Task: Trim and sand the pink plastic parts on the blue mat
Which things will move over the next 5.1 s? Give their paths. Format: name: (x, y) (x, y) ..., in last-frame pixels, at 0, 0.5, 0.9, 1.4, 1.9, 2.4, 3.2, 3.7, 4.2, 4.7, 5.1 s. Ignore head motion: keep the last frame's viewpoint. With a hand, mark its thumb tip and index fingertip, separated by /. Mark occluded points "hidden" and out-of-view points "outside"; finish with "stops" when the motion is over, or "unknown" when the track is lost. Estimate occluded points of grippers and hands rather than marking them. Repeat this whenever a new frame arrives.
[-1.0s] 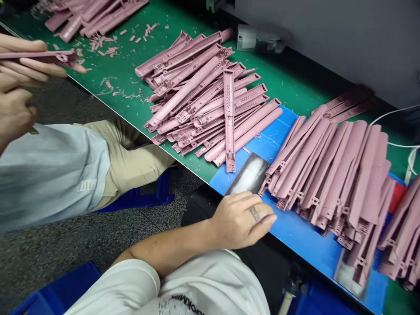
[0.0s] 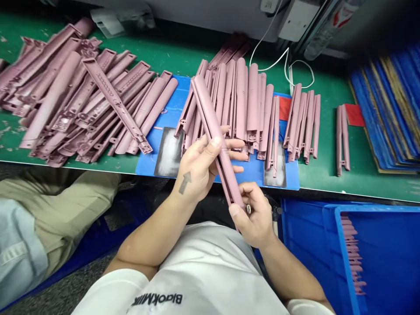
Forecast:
small trimming knife: (249, 209) (239, 218) (229, 219) (225, 218) (222, 216) (224, 220) (217, 213) (291, 140) (285, 167) (276, 205) (269, 209)
pink hinged plastic shell: (218, 144) (199, 161) (184, 161) (185, 162) (183, 161) (185, 166) (186, 167) (286, 113) (282, 134) stops
pink hinged plastic shell: hidden hidden hidden hidden hidden hidden hidden hidden (328, 134) (245, 137) (234, 143)
left hand: (225, 135)/(228, 130) (174, 115)/(202, 123) (132, 107)/(186, 127) (151, 116)/(189, 123) (157, 114)/(191, 123) (162, 115)/(189, 127) (163, 122)/(196, 127) (229, 167)/(229, 150) (255, 174)/(254, 162) (259, 165)/(258, 152) (253, 178)/(249, 162)
right hand: (227, 204)/(235, 201) (220, 212)/(226, 204) (204, 219)/(208, 215) (198, 221)/(210, 215) (198, 218)/(210, 214) (202, 215)/(210, 214) (193, 215)/(198, 209) (279, 137)/(283, 143) (325, 148)/(321, 160) (254, 193)/(256, 194) (246, 198)/(249, 196)

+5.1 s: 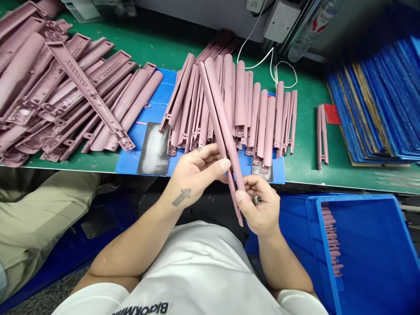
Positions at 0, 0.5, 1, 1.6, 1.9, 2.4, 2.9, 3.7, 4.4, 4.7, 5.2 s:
small trimming knife: (256, 200) (255, 200) (236, 215) (212, 195) (200, 186) (194, 201) (197, 228) (213, 214) (212, 211) (208, 190) (207, 185)
pink hinged plastic shell: (221, 136) (222, 136) (199, 165) (184, 197) (186, 203) (184, 205) (183, 205) (194, 199) (192, 209) stops
left hand: (239, 169)/(236, 154) (232, 162)/(236, 154) (162, 103)/(202, 110) (160, 109)/(186, 135) (168, 113)/(190, 140) (166, 118)/(189, 141) (166, 114)/(189, 140) (176, 118)/(190, 131) (190, 130)/(200, 136) (192, 131)/(202, 137) (196, 128)/(204, 137)
right hand: (234, 191)/(237, 190) (233, 191)/(236, 191) (217, 210)/(219, 211) (218, 200)/(211, 202) (206, 189)/(197, 184) (205, 196)/(194, 200) (205, 221)/(197, 232) (195, 220)/(194, 220) (209, 215)/(199, 207) (217, 194)/(207, 188) (214, 190)/(206, 183)

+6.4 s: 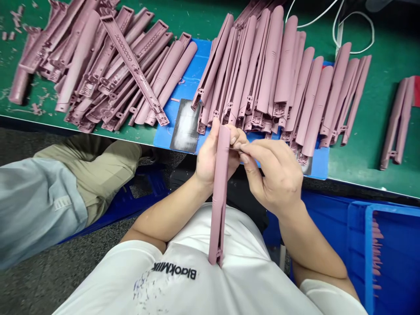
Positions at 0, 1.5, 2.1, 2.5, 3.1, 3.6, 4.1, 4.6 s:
small trimming knife: (236, 150) (230, 203) (223, 231) (241, 232) (261, 189) (356, 104) (404, 145) (277, 190)
pink hinged plastic shell: (220, 192) (219, 193) (219, 189) (216, 188) (242, 164) (309, 113) stops
pink hinged plastic shell: (335, 89) (335, 89) (335, 89) (335, 89) (335, 89) (343, 87) (398, 99) (243, 125)
left hand: (210, 115)/(230, 144) (213, 112)/(227, 145) (212, 115)/(223, 144) (205, 112)/(221, 141) (223, 58)/(259, 97) (274, 152)/(280, 144) (276, 155)/(280, 141) (256, 121)/(259, 119)
right hand: (245, 156)/(238, 149) (241, 201)/(231, 204) (232, 232)/(225, 232) (232, 241)/(229, 231) (242, 185)/(243, 178) (339, 95)/(339, 114) (377, 126)/(356, 150) (253, 175)/(249, 183)

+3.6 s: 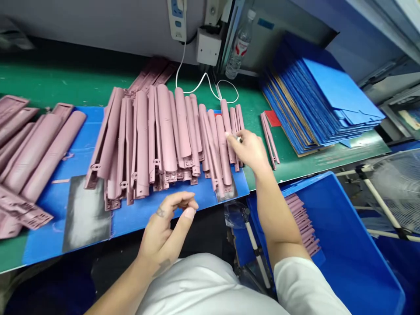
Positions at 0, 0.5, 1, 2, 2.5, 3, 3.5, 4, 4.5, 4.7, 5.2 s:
small trimming knife: (239, 139) (266, 163) (196, 249) (184, 256) (171, 274) (158, 293) (134, 269) (127, 276) (111, 229) (107, 222) (124, 262)
pink hinged plastic shell: (228, 129) (251, 138) (140, 207) (114, 212) (92, 245) (101, 261) (121, 250) (121, 258) (129, 269) (125, 276) (125, 272)
left hand: (190, 206)/(193, 196) (193, 208)/(194, 192) (136, 217)/(154, 197) (84, 215)/(116, 188) outside/(75, 202) (22, 189)/(56, 200) (51, 190)/(82, 209) (58, 194)/(85, 214) (76, 196)/(101, 224) (80, 198)/(104, 225) (85, 196)/(101, 226)
right hand: (227, 136)/(235, 146) (250, 156)/(250, 170) (165, 253)/(176, 249) (151, 261)/(163, 247) (124, 289)/(135, 273) outside/(140, 292) (146, 266)/(131, 267) (143, 265)/(128, 268) (127, 233)/(113, 225) (118, 229)/(108, 217) (138, 254)/(133, 261)

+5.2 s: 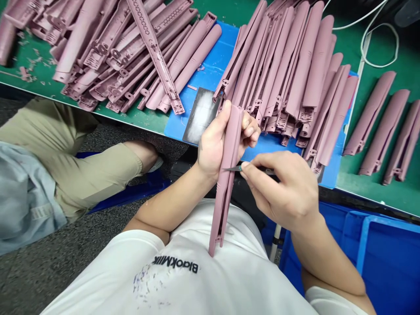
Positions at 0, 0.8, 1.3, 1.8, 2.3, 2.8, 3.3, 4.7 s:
small trimming knife: (236, 169) (248, 195) (246, 206) (250, 202) (251, 209) (256, 203) (256, 203) outside
pink hinged plastic shell: (226, 178) (220, 155) (220, 140) (231, 145) (232, 151) (233, 152) (234, 153) hidden
pink hinged plastic shell: (402, 142) (402, 142) (402, 142) (402, 142) (402, 142) (402, 142) (402, 142) outside
left hand: (227, 100)/(240, 128) (206, 70)/(229, 102) (198, 60)/(220, 89) (222, 58)/(242, 80) (226, 72)/(231, 94) (247, 80)/(233, 100) (246, 81)/(239, 98) (321, 182)/(330, 184)
right hand: (248, 170)/(242, 173) (228, 196)/(229, 194) (222, 206)/(223, 192) (226, 202)/(225, 192) (232, 202)/(223, 197) (237, 196)/(226, 208) (236, 197)/(224, 203) (403, 165)/(402, 178)

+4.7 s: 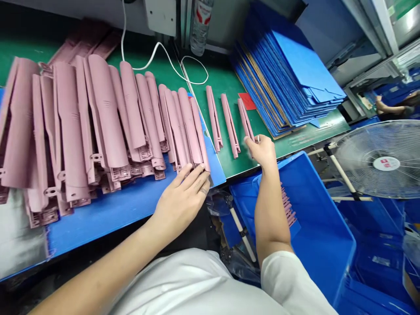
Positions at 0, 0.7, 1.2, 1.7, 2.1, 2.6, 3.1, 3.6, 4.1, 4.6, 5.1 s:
small trimming knife: (257, 140) (154, 271) (144, 275) (145, 274) (144, 273) (138, 277) (149, 265) (222, 127) (206, 210) (123, 293) (123, 291)
pink hinged plastic shell: (246, 123) hidden hidden outside hidden outside outside hidden hidden hidden hidden
pink hinged plastic shell: (214, 118) (214, 118) (214, 118) (214, 118) (214, 118) (214, 118) (214, 118) (212, 117) (174, 160) (77, 242) (84, 240)
left hand: (201, 191)/(212, 185) outside/(58, 195) outside/(33, 203) outside/(18, 226) outside/(44, 217) outside/(44, 214) outside/(45, 210) (76, 211)/(81, 194) (34, 208)/(74, 178) unknown
right hand: (245, 140)/(250, 147) (113, 298)/(128, 281) (98, 308)/(121, 286) (97, 313)/(113, 263) (103, 299)/(106, 283) (93, 308)/(106, 283) (112, 285)/(119, 267) (210, 125)/(217, 138) (171, 214)/(191, 210) outside/(98, 298) outside/(103, 302)

